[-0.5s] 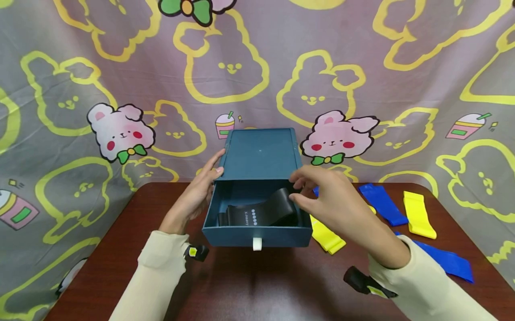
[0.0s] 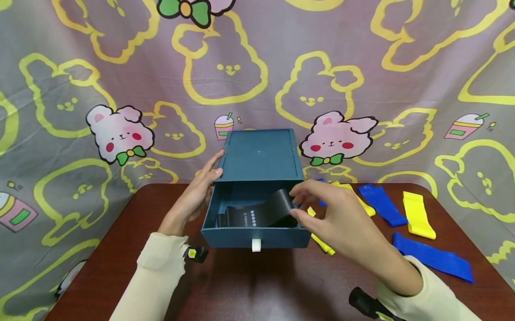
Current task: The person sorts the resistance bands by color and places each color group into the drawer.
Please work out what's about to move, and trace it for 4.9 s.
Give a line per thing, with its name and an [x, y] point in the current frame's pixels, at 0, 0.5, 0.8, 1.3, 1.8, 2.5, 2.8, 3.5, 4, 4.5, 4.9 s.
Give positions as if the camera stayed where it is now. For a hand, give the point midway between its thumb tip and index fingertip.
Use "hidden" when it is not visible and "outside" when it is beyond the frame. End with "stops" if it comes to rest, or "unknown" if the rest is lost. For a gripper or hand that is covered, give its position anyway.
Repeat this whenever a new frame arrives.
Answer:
teal drawer with white pull tab: [257, 234] [257, 234] [257, 234] [256, 233] [252, 205] [258, 187] stops
teal drawer with white pull tab: hidden hidden hidden hidden hidden [256, 213] [256, 213] [256, 213] [255, 214] [255, 219] [258, 231]
right hand: [291, 207] [280, 235] [264, 250] [252, 249] [253, 220] [256, 199] [258, 200] [263, 215] [256, 219] [256, 228] [254, 254]

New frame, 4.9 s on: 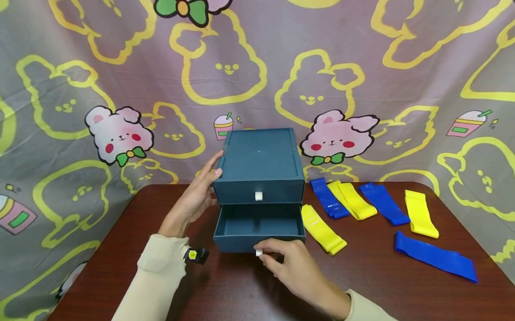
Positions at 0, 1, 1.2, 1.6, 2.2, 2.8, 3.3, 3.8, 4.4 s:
right hand: [254, 255] [257, 274] [263, 271] [293, 255] [323, 236] [330, 239] [327, 243] [334, 247] [336, 245]

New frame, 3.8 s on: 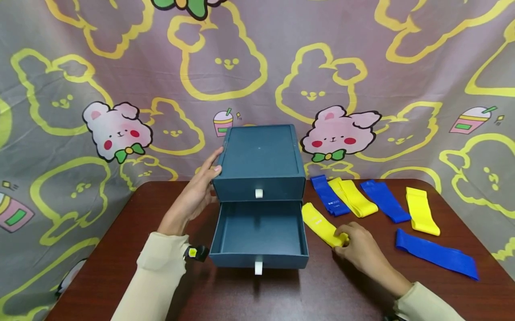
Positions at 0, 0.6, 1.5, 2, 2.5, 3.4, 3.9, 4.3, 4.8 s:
yellow resistance band: [323, 226] [322, 226] [330, 226] [324, 202] [294, 203] [240, 226] [237, 236] [250, 239] [257, 239]
right hand: [335, 245] [336, 243] [336, 220] [338, 197] [307, 197] [237, 216] [241, 226] [263, 231] [276, 234]

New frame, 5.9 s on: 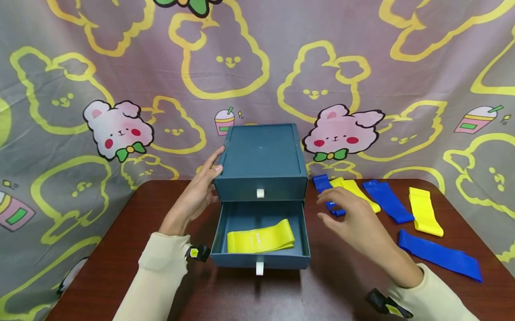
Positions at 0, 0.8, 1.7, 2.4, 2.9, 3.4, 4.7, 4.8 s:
yellow resistance band: [354, 191] [354, 191] [350, 196] [355, 199] [362, 197] [348, 201] [240, 217] [233, 217]
right hand: [317, 211] [359, 204] [363, 210] [367, 200] [365, 192] [355, 190] [239, 213] [231, 213]

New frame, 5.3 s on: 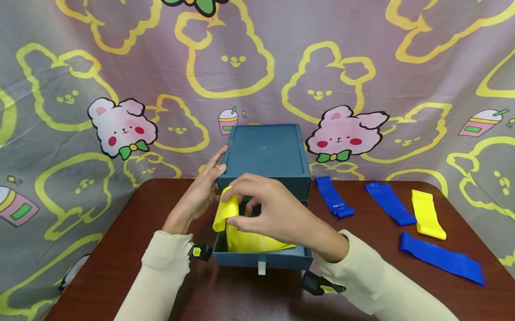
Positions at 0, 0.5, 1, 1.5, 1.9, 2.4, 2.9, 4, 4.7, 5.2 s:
yellow resistance band: [229, 217] [264, 233] [269, 235] stops
right hand: [226, 214] [272, 234] [287, 238] [299, 235] [329, 226] [373, 218] [404, 216] [433, 224] [439, 224] [440, 207]

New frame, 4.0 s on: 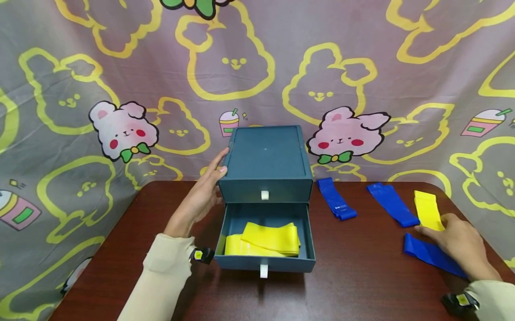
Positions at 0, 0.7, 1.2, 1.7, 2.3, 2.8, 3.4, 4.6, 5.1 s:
yellow resistance band: [428, 210] [425, 213] [431, 212] [427, 200] [391, 204] [348, 194] [284, 199] [269, 241] [276, 239]
right hand: [436, 225] [442, 225] [444, 208] [427, 192] [388, 192] [345, 190] [273, 197] [277, 241] [287, 237]

